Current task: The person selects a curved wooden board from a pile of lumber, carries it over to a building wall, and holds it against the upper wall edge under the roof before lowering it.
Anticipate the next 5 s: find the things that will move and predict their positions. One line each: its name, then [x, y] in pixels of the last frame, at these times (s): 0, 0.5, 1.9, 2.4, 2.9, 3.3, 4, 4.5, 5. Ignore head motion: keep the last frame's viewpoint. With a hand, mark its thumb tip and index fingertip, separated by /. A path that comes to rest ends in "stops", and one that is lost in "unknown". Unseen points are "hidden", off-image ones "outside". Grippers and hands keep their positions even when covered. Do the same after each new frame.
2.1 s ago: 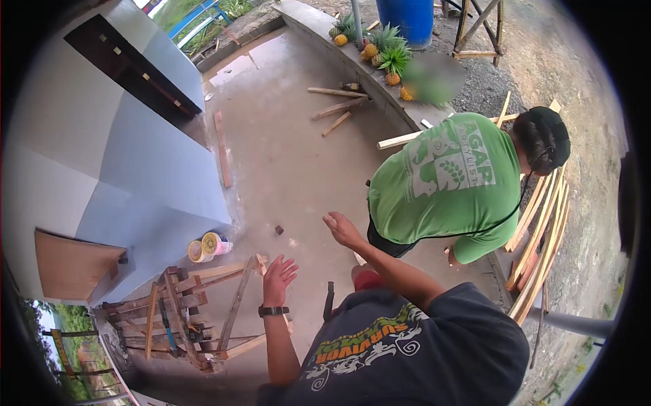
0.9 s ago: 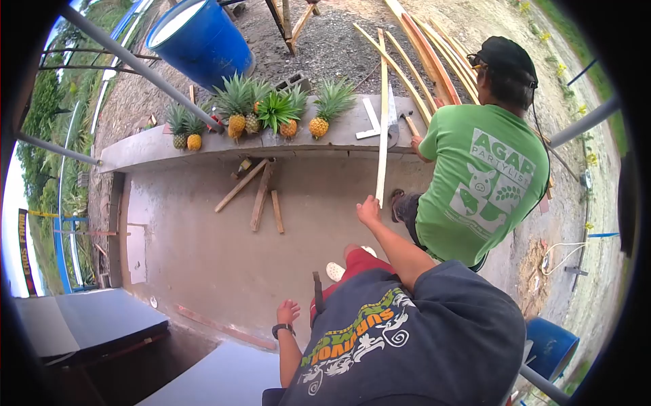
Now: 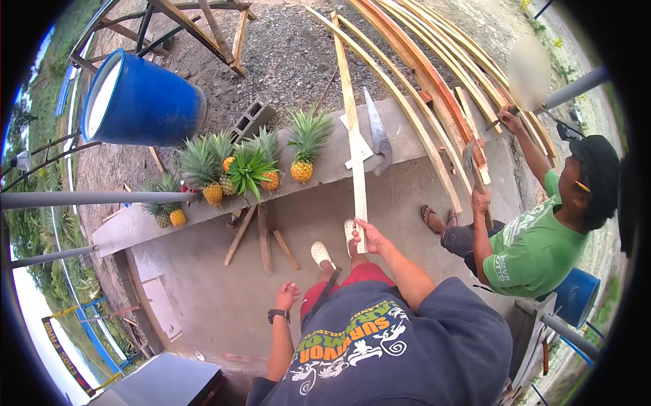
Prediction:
curved pale wooden slat: [407, 107] [407, 107] [407, 107] [388, 109] [335, 122] [338, 137] [332, 133] stops
bowed pale wooden slat: [421, 101] [421, 101] [421, 101] [421, 101] [421, 101] [421, 101] [435, 119] [393, 127] [262, 245]
left hand: [294, 285]/[293, 283] [281, 289]/[281, 287] [281, 296]/[280, 296] [290, 281]/[291, 281] [284, 279]/[286, 277] [277, 291]/[279, 290] [287, 297]/[287, 297] [290, 287]/[290, 286] [271, 283]/[274, 280]
right hand: [356, 220]/[356, 226] [351, 227]/[352, 232] [464, 204]/[459, 209] [418, 218]/[415, 217] [341, 228]/[338, 229] [340, 236]/[338, 237] [466, 195]/[474, 192] [395, 208]/[396, 206] [350, 195]/[332, 200]

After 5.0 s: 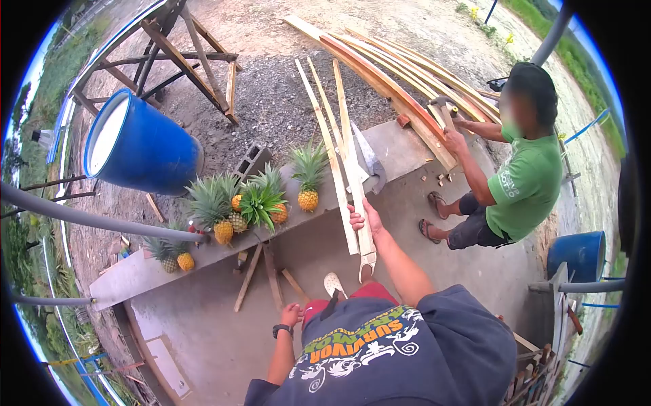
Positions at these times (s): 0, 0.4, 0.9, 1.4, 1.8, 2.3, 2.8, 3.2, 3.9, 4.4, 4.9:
bowed pale wooden slat: [352, 162] [313, 207] [310, 230] outside outside hidden hidden hidden hidden hidden hidden
thin piece of wire: hidden hidden hidden hidden hidden hidden [120, 387] [148, 346] [116, 340] [102, 337] hidden
left hand: [298, 306]/[299, 303] [285, 322]/[289, 324] [316, 361]/[320, 360] [283, 390]/[284, 386] outside outside outside [184, 398]/[187, 397] [144, 375]/[147, 374] [135, 363]/[137, 363] [110, 352]/[112, 352]
right hand: [365, 198]/[349, 206] [355, 216]/[355, 224] [354, 232]/[357, 233] [307, 274]/[306, 260] outside unknown

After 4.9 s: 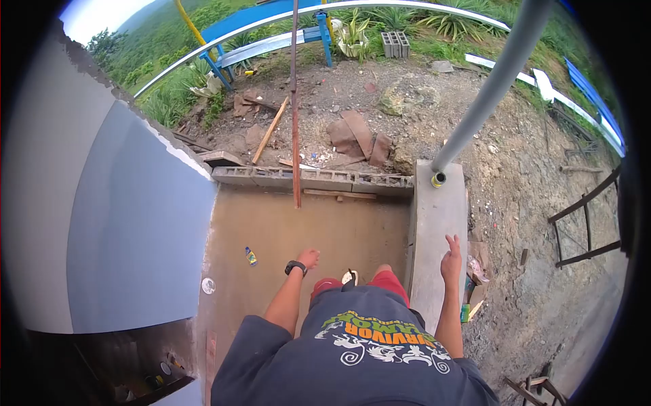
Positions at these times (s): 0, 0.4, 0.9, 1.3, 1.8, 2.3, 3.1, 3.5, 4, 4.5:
left hand: [319, 253]/[319, 254] [334, 228]/[333, 231] [365, 195]/[363, 201] [401, 154]/[399, 158] [381, 164]/[379, 169] [385, 162]/[386, 166] [391, 157]/[390, 161] [380, 163]/[378, 167] [380, 161]/[379, 165] [328, 178]/[334, 181]
right hand: [448, 248]/[449, 237] [503, 98]/[511, 93] [499, 68]/[516, 78] [455, 86]/[464, 94] [425, 99]/[433, 106] [425, 103]/[431, 108] [424, 106]/[429, 111] [423, 109]/[427, 112] [423, 110]/[427, 113] [391, 69]/[391, 63]

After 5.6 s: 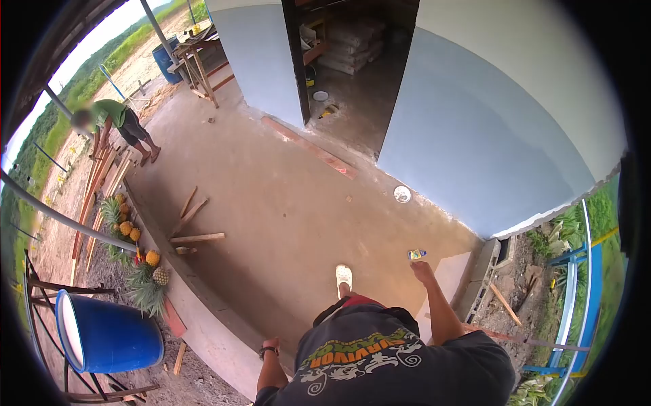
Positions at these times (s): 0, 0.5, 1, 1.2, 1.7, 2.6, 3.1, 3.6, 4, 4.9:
left hand: [279, 337]/[280, 342] [263, 276]/[268, 280] [220, 191]/[223, 194] [218, 160]/[221, 162] [248, 130]/[250, 134] unknown
right hand: [410, 259]/[411, 263] [323, 183]/[326, 183] [324, 167]/[328, 172] [324, 160]/[328, 166] [299, 96]/[301, 100] unknown

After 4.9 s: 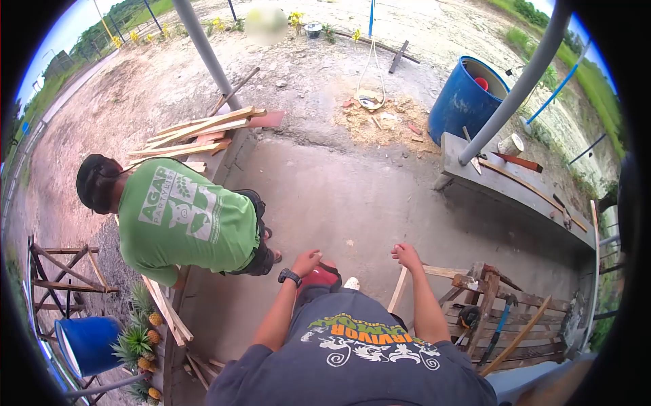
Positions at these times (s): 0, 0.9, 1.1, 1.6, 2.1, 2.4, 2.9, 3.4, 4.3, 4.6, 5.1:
curved yellowish wooden board: [209, 123] [209, 123] [209, 123] [206, 116] [199, 121] [192, 120] [195, 111] stops
long tan wooden board: hidden [213, 120] [213, 120] [213, 120] [213, 120] [213, 120] [213, 120] [210, 113] [201, 77] [202, 82] [195, 73]
left hand: [320, 255]/[318, 251] [318, 126]/[315, 129] [305, 127]/[300, 132] [253, 96]/[246, 110] [247, 113]/[243, 122] [242, 121]/[237, 128] [245, 107]/[241, 111] [258, 107]/[247, 109] [235, 79]/[236, 80] [249, 93]/[249, 95] [251, 114]/[240, 119]
right hand: [397, 247]/[394, 250] [413, 163]/[412, 169] [392, 117]/[392, 121] [302, 84]/[302, 87] [267, 87]/[269, 89] [261, 91]/[262, 93] [276, 90]/[278, 92] [282, 91]/[284, 93] stops

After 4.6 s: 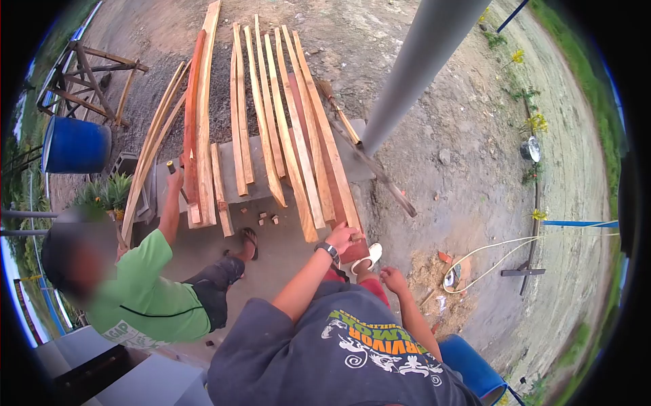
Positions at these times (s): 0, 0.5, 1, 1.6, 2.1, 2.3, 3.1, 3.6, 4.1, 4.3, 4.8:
curved yellowish wooden board: [286, 142] [286, 142] [282, 137] [279, 134] [281, 138] [280, 132] [284, 127] [285, 127] [285, 126] [287, 127] [297, 131]
left hand: [357, 228]/[356, 224] [331, 236]/[318, 222] [317, 234]/[309, 230] [294, 218]/[314, 215] [307, 217]/[315, 221] [321, 221]/[315, 221] [328, 223]/[304, 216] [327, 225]/[305, 219] [328, 223]/[307, 216] [330, 224]/[308, 216] [343, 225]/[325, 220]

